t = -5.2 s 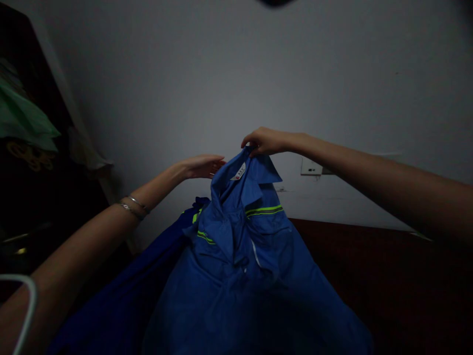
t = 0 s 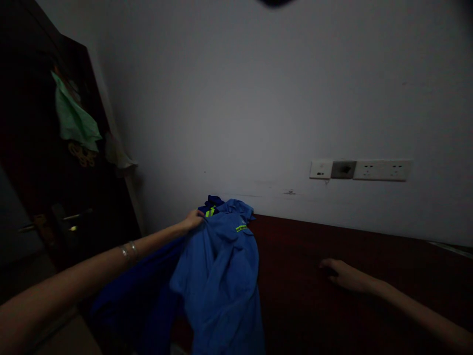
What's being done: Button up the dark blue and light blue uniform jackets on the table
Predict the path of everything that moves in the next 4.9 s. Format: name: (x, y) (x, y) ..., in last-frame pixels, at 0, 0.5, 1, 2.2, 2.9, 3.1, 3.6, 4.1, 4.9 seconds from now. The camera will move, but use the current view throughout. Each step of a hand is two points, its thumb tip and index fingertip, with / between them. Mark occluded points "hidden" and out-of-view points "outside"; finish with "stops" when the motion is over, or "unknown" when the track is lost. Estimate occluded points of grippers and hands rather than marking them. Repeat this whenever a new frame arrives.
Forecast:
light blue uniform jacket: (220, 271) (221, 268) (215, 253) stops
left hand: (202, 213)/(202, 209) (220, 218)/(214, 208) (290, 244)/(281, 237) (302, 258)/(293, 248) stops
right hand: (333, 278)/(320, 269) (335, 284)/(324, 271) (346, 282)/(345, 269) (349, 283)/(348, 273) (346, 287)/(347, 273) (346, 286)/(346, 273) (346, 286)/(346, 274) (345, 286)/(347, 274) (327, 264)/(325, 254)

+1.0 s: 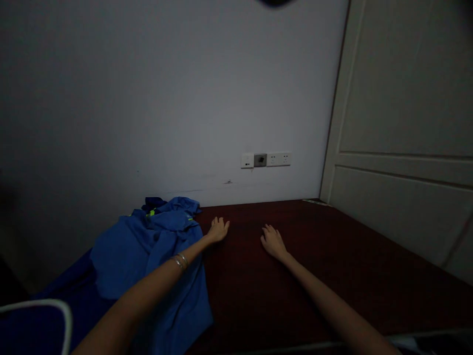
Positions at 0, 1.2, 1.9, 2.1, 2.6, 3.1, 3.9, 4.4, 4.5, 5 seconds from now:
light blue uniform jacket: (155, 254) (155, 254) (155, 254) (155, 254) (155, 254) (155, 254) (155, 254) (164, 249) (164, 250) (164, 254)
left hand: (227, 223)/(222, 220) (238, 232)/(232, 227) stops
right hand: (263, 236)/(262, 229) (264, 236)/(264, 231) (264, 240)/(264, 232) (264, 240)/(264, 232) (263, 240)/(264, 232) (263, 239)/(264, 232) (253, 229)/(251, 223) (207, 200)/(207, 198) (202, 201)/(202, 199) (193, 209)/(195, 205)

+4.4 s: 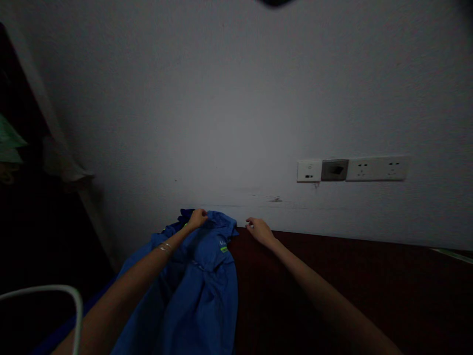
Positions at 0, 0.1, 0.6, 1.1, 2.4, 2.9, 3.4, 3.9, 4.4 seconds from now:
left hand: (208, 217)/(208, 216) (203, 219)/(204, 218) (208, 225)/(208, 222) (211, 221)/(212, 223) (203, 63)/(204, 77) (194, 68)/(194, 70) (200, 97)/(186, 104) (218, 82)/(226, 95) (243, 78)/(249, 81)
right hand: (248, 226)/(247, 221) (241, 225)/(240, 220) (229, 230)/(232, 223) (231, 228)/(227, 221) (331, 8)/(312, 18) outside (336, 34)/(320, 45) (287, 62)/(276, 71) (250, 85)/(238, 76)

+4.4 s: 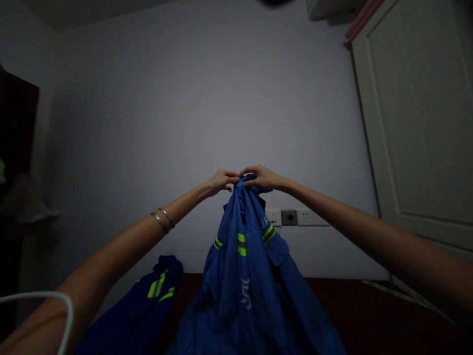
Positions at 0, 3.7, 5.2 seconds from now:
light blue uniform jacket: (251, 286) (261, 274) (260, 258)
right hand: (244, 185)/(238, 178) (286, 167)/(282, 171) (276, 148)/(277, 149)

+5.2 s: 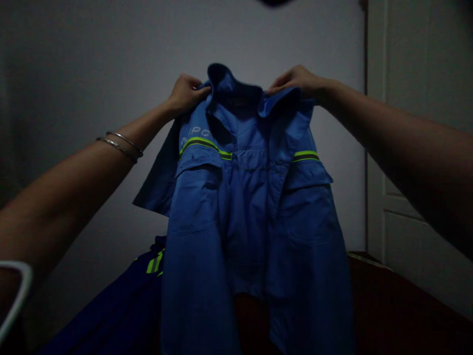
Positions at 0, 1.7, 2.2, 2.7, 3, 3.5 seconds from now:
light blue uniform jacket: (251, 217) (260, 208) (257, 209) (255, 211) (255, 217) (262, 222)
left hand: (212, 90)/(210, 100) (214, 111)/(208, 110) unknown
right hand: (269, 93)/(270, 96) (279, 108)/(283, 105) unknown

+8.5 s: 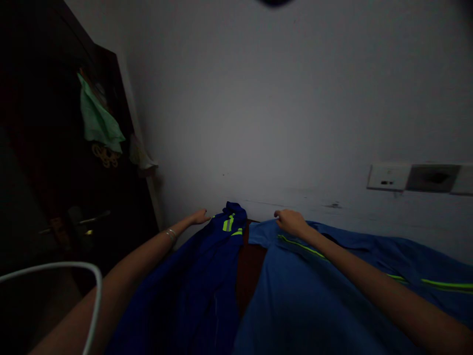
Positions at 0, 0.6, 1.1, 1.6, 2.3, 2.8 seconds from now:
dark blue uniform jacket: (188, 286) (188, 286) (212, 258) (210, 256) (202, 262) (184, 276)
left hand: (210, 218)/(206, 212) (232, 200)/(226, 202) (236, 204)/(234, 205) (229, 189)/(229, 191) (197, 144)/(199, 146) (180, 155)/(177, 162)
right hand: (280, 220)/(277, 217) (277, 234)/(277, 237) (292, 237)/(291, 239) (295, 234)/(295, 236) (253, 201)/(249, 196) (212, 224)/(205, 206)

